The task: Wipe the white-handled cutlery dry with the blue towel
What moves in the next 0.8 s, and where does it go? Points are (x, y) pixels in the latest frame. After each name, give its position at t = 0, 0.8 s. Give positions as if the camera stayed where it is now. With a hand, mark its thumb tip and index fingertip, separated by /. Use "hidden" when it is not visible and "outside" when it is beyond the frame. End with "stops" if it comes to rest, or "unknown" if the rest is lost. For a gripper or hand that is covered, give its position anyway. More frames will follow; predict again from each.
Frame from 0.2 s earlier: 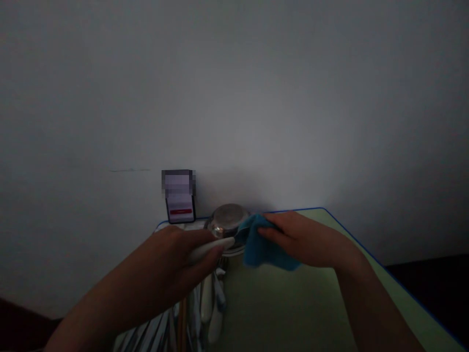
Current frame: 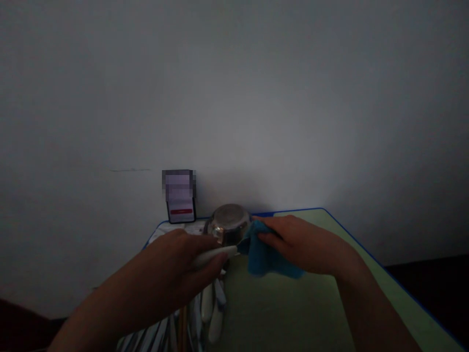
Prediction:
white-handled fork: (222, 247) (218, 256)
right hand: (260, 237)/(255, 240) (260, 235)/(264, 239)

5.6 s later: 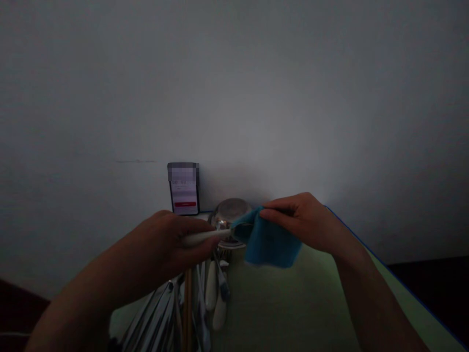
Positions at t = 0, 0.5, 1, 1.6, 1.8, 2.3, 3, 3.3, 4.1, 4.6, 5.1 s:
white-handled fork: (219, 234) (226, 229) (231, 230) (237, 231) (234, 231) (222, 228) (235, 229) (238, 233) (228, 259) (236, 261) (237, 272)
blue towel: (270, 240) (259, 245) (267, 260) (276, 253) (277, 257) (282, 252) (275, 253) (273, 255) (268, 254) (270, 259) (274, 253)
left hand: (220, 242)/(216, 250) (226, 239)/(227, 239) unknown
right hand: (263, 214)/(258, 223) (244, 229)/(244, 227) (248, 232)/(246, 237) (255, 230)/(246, 229) (259, 230)/(243, 227) (262, 224)/(253, 225) (253, 226)/(246, 227) (249, 228)/(243, 228) (253, 228)/(257, 238) (247, 232)/(248, 240) (257, 220)/(269, 234)

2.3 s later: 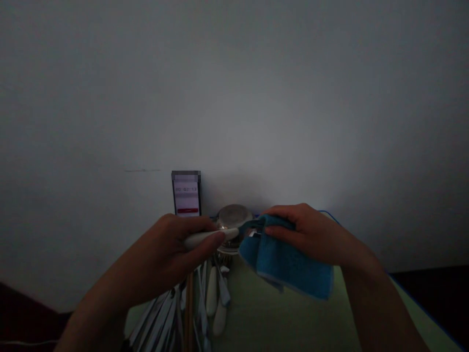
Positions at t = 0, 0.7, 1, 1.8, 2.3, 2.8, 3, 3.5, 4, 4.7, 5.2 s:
white-handled fork: (228, 234) (240, 235) (243, 239) (234, 265) (242, 268) (243, 278) (236, 244) (240, 212) (247, 231) (248, 238) (253, 238)
blue towel: (287, 258) (281, 259) (279, 261) (273, 260) (275, 265) (279, 259) (280, 250) (263, 250) (283, 283) (281, 283) (283, 273)
left hand: (224, 239)/(221, 250) (239, 240)/(229, 258) (242, 239)/(236, 249) (239, 239)/(228, 253) (245, 240)/(239, 251) (246, 245)/(240, 262) (230, 222)/(221, 243) (242, 215)/(234, 233) (247, 216)/(242, 222) (243, 231)/(234, 254) (261, 232)/(251, 257)
right hand: (267, 230)/(258, 231) (258, 232)/(251, 233) (255, 234)/(249, 235) (258, 234)/(262, 244) (253, 238)/(253, 246) (262, 226)/(273, 240) (268, 221)/(279, 238) (259, 212)/(263, 235) (247, 243)/(250, 248) (252, 258)/(252, 259) (255, 243)/(258, 251)

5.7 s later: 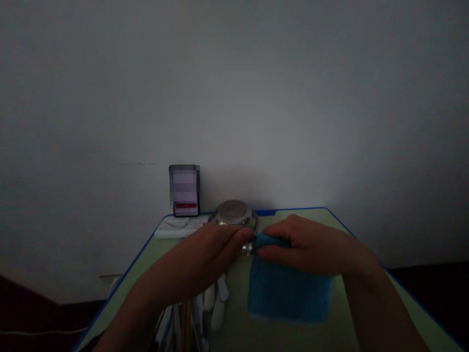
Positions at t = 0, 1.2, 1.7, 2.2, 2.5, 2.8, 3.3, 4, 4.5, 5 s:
white-handled fork: (256, 239) (251, 238) (245, 238) (244, 231) (249, 235) (248, 237) (247, 239) (245, 236) (248, 238) (243, 237)
blue towel: (289, 280) (282, 273) (272, 274) (275, 271) (281, 267) (275, 280) (283, 276) (279, 268) (293, 270) (287, 271)
left hand: (250, 235)/(245, 254) (240, 249)/(242, 260) (234, 248)/(253, 248) (225, 241)/(219, 254) (218, 235)/(215, 251) (251, 251)/(239, 268) (222, 232)/(218, 247) (228, 228)/(223, 239) (232, 251)/(239, 233) (227, 241)/(234, 231)
right hand: (260, 256)/(276, 265) (259, 249)/(260, 253) (251, 248)/(247, 249) (251, 252)/(253, 250) (258, 253)/(258, 248) (249, 255)/(254, 260) (257, 254)/(260, 253) (255, 250)/(256, 249) (267, 250)/(262, 249) (263, 253)/(261, 251)

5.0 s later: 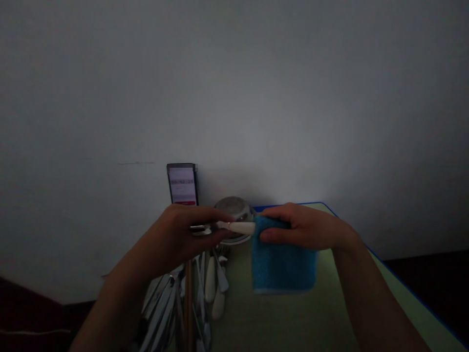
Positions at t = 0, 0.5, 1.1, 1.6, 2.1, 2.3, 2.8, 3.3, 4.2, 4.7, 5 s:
white-handled fork: (241, 228) (246, 230) (265, 223) (248, 234) (248, 231) (247, 231) (244, 231) (247, 226) (249, 228) (247, 226) (245, 225)
blue towel: (283, 257) (276, 258) (291, 254) (281, 258) (279, 256) (283, 265) (282, 250) (284, 265) (272, 252) (282, 261) (272, 265)
left hand: (225, 232)/(232, 223) (232, 236)/(237, 228) (226, 239)/(234, 213) (247, 247)/(257, 226) (246, 230)/(242, 239) (251, 231)/(246, 241) (219, 218)/(215, 222) (241, 230)/(231, 241) (235, 218)/(230, 233) (225, 212)/(220, 230) (245, 221)/(234, 240)
right hand: (260, 241)/(258, 241) (259, 243)/(255, 241) (265, 240)/(262, 240) (258, 237)/(259, 241) (254, 237)/(255, 238) (251, 239)/(258, 242) (263, 226)/(274, 234) (249, 248)/(251, 243) (251, 250)/(251, 240) (258, 246)/(259, 244) (246, 242)/(251, 245)

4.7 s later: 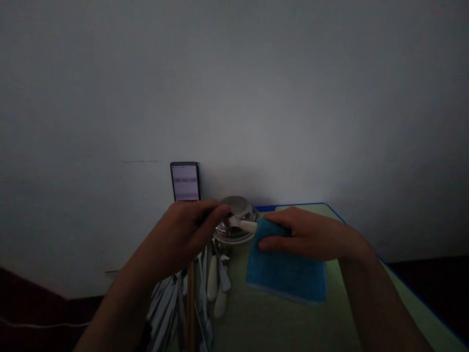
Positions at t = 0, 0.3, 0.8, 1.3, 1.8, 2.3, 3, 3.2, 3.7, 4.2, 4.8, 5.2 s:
white-handled fork: (250, 227) (248, 226) (245, 224) (234, 197) (243, 219) (237, 237) (222, 214) (215, 195) (238, 204) (237, 216) (230, 208) (237, 212)
blue towel: (286, 263) (275, 266) (292, 263) (271, 252) (285, 185) (294, 183) (277, 191) (273, 193) (272, 191) (283, 187) (254, 179) (257, 181)
left hand: (229, 212)/(223, 230) (249, 222)/(237, 240) (222, 210)/(214, 228) (249, 205)/(250, 206) (250, 226)/(244, 250) (243, 239)/(233, 263) (229, 217)/(222, 238) (222, 202)/(218, 223) (246, 209)/(238, 232) (246, 219)/(235, 247) (242, 212)/(234, 236) (246, 217)/(241, 238)
right hand: (261, 247)/(262, 245) (250, 243)/(254, 245) (268, 244)/(270, 246) (256, 225)/(254, 227) (291, 169)/(287, 179) (296, 170)/(296, 174) (291, 171)/(282, 177) (293, 179)/(276, 176) (296, 177)/(276, 178) (310, 167)/(299, 169) (253, 197)/(243, 195) (252, 191)/(257, 186)

